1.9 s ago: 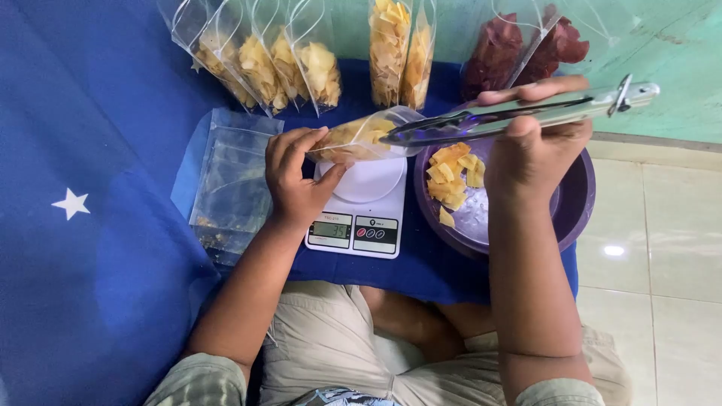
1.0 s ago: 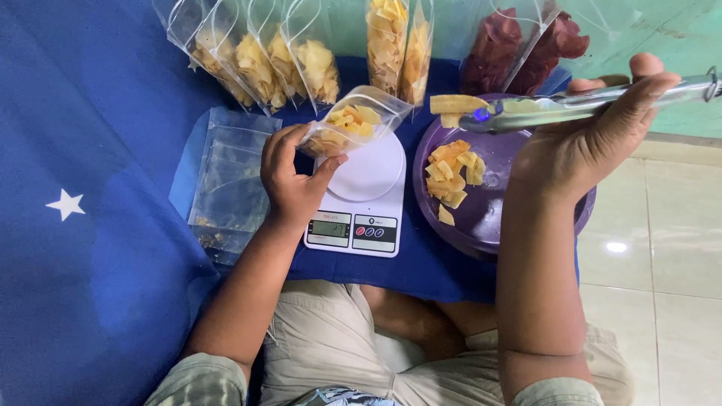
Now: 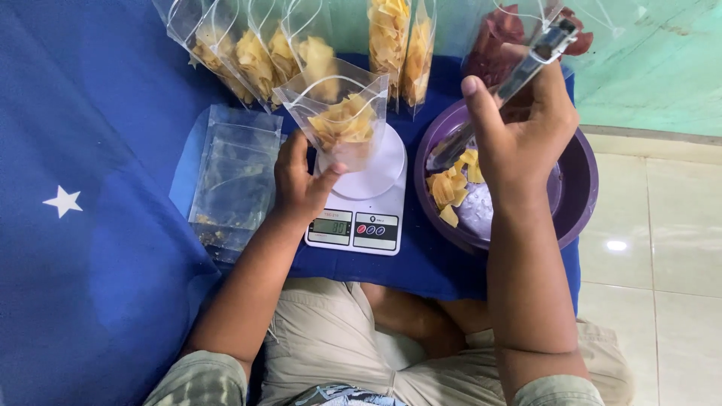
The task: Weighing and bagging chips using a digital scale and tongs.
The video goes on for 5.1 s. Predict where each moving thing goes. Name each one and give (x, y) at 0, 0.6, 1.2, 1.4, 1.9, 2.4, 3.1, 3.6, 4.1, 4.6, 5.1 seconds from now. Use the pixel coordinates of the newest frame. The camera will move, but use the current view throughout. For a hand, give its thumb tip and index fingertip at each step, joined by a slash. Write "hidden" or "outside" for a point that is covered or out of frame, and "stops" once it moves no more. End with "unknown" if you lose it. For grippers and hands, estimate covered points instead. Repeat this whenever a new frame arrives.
metal tongs: (505, 92) (501, 100) (501, 102) (500, 103) (497, 104) (492, 105) (490, 107) (489, 106) (489, 107) (490, 108) (504, 109)
left hand: (346, 165)/(324, 132) (307, 156)/(306, 124) (307, 154)/(308, 124) (308, 156)/(306, 123) (309, 155)/(306, 123) (310, 155)/(306, 124) (311, 154)/(308, 126) (320, 155)/(311, 126) (344, 162)/(313, 129) (349, 161)/(318, 129) (350, 160)/(326, 125)
right hand: (471, 79)/(503, 52) (467, 83)/(496, 54) (465, 86)/(494, 58) (463, 87)/(494, 61) (459, 89)/(489, 60) (455, 90)/(486, 62) (451, 92)/(484, 63) (449, 92)/(481, 63) (450, 94)/(482, 65) (452, 92)/(484, 66) (476, 91)/(501, 61)

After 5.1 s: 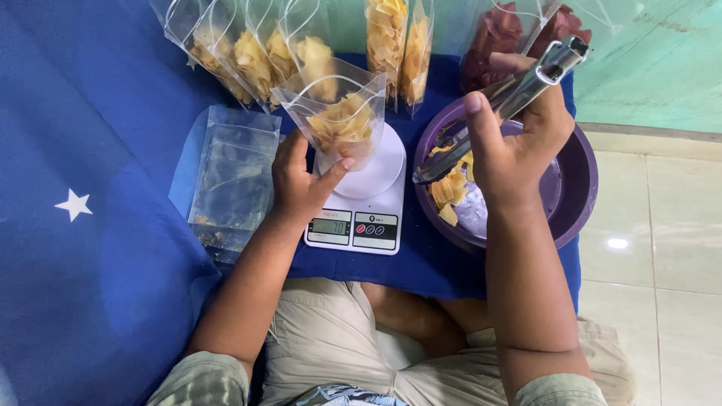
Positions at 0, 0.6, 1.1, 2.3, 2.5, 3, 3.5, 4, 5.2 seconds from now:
metal tongs: (501, 108) (509, 102) (513, 101) (508, 98) (508, 99) (505, 100) (504, 101) (508, 100) (528, 104)
right hand: (473, 91)/(498, 61) (486, 89)/(505, 55) (500, 89)/(510, 49) (486, 91)/(500, 45) (486, 90)/(500, 47) (482, 92)/(493, 51) (477, 92)/(494, 53) (481, 90)/(499, 51) (550, 79)/(516, 60)

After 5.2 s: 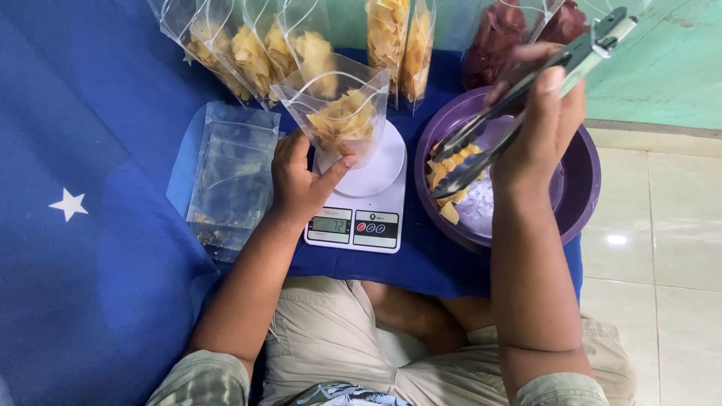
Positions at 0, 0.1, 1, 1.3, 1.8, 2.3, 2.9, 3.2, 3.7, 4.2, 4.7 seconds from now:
metal tongs: (530, 99) (534, 99) (504, 100) (549, 98) (496, 89) (492, 88) (507, 90) (524, 84) (547, 78) (569, 80) (571, 82)
right hand: (552, 74)/(517, 54) (573, 68)/(533, 76) (492, 97)/(505, 36) (584, 59)/(563, 41) (528, 58)/(455, 68) (498, 82)/(459, 84) (506, 89)/(481, 73) (515, 93)/(496, 44) (538, 94)/(535, 30) (556, 102)/(559, 34) (568, 107)/(566, 36)

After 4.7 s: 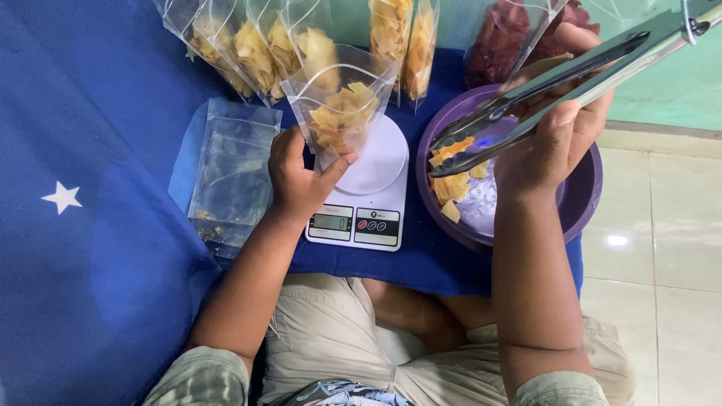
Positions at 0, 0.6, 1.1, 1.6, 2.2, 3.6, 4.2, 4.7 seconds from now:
metal tongs: (575, 81) (578, 84) (578, 84) (574, 84) (573, 94) (479, 143) (491, 135) (566, 109)
clear zip pouch of yellow chips: (341, 107) (330, 104) (329, 104) (323, 103) (331, 107) (355, 119) (354, 117) (347, 109)
left hand: (350, 155)/(321, 129) (346, 152)/(317, 125) (347, 151)/(314, 123) (345, 150)/(312, 119) (344, 149)/(307, 116) (327, 146)/(309, 119) (329, 144)/(308, 119) (331, 139)/(303, 116)
right hand: (572, 107)/(572, 34) (570, 109)/(567, 35) (567, 108)/(571, 38) (561, 108)/(567, 35) (586, 126)/(586, 41) (407, 160)/(475, 114) (432, 151)/(491, 115) (548, 126)/(602, 89)

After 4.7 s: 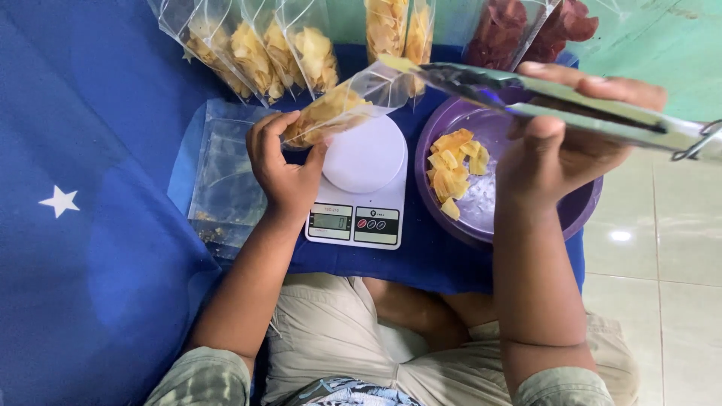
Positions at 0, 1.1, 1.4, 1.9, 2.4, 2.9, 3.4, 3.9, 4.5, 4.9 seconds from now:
metal tongs: (564, 104) (496, 73) (493, 77) (566, 108) (547, 124) (483, 169) (521, 147) (593, 98) (502, 75) (491, 72)
clear zip pouch of yellow chips: (342, 107) (327, 101) (329, 106) (341, 121) (343, 136) (342, 139) (351, 128) (344, 107) (337, 113) (342, 113)
pale yellow chip: (397, 64) hidden hidden (475, 217) stops
yellow chip: hidden hidden hidden hidden hidden hidden (379, 143) (431, 81) hidden hidden
left hand: (327, 138)/(297, 115) (341, 148)/(308, 122) (347, 154)/(320, 125) (338, 148)/(308, 120) (322, 146)/(305, 116) (321, 145)/(305, 120) (325, 147)/(307, 117) (339, 144)/(304, 119) (355, 160)/(324, 124) (321, 151)/(305, 115)
right hand: (546, 122)/(601, 83) (459, 84)/(489, 82) (447, 82)/(490, 78) (581, 124)/(591, 60) (508, 173)/(550, 95) (419, 202)/(450, 155) (453, 178)/(497, 130) (653, 116)/(660, 76) (464, 77)/(481, 63) (449, 77)/(486, 51)

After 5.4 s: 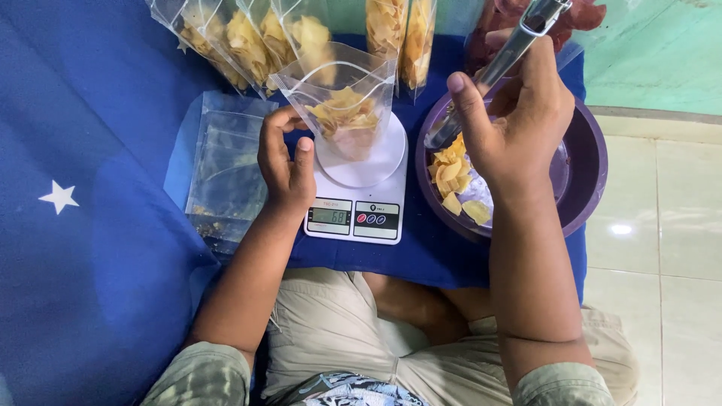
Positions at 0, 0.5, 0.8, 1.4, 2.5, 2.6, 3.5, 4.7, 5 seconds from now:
metal tongs: (499, 68) (499, 68) (503, 70) (522, 89) (565, 96) (558, 97) (506, 121) (501, 135) (556, 113)
clear zip pouch of yellow chips: (343, 107) (343, 107) (343, 107) (341, 106) (357, 116) (357, 117) (362, 124) (362, 123) (360, 114)
left hand: (308, 140)/(301, 112) (309, 140)/(302, 111) (324, 143)/(309, 111) (333, 147)/(320, 115) (345, 143)/(317, 113) stops
right hand: (452, 67)/(488, 45) (453, 67)/(490, 43) (458, 69)/(491, 41) (516, 82)/(516, 20) (606, 135)/(596, 54) (583, 135)/(594, 58) (445, 160)/(484, 100) (446, 171)/(482, 116) (532, 154)/(581, 89)

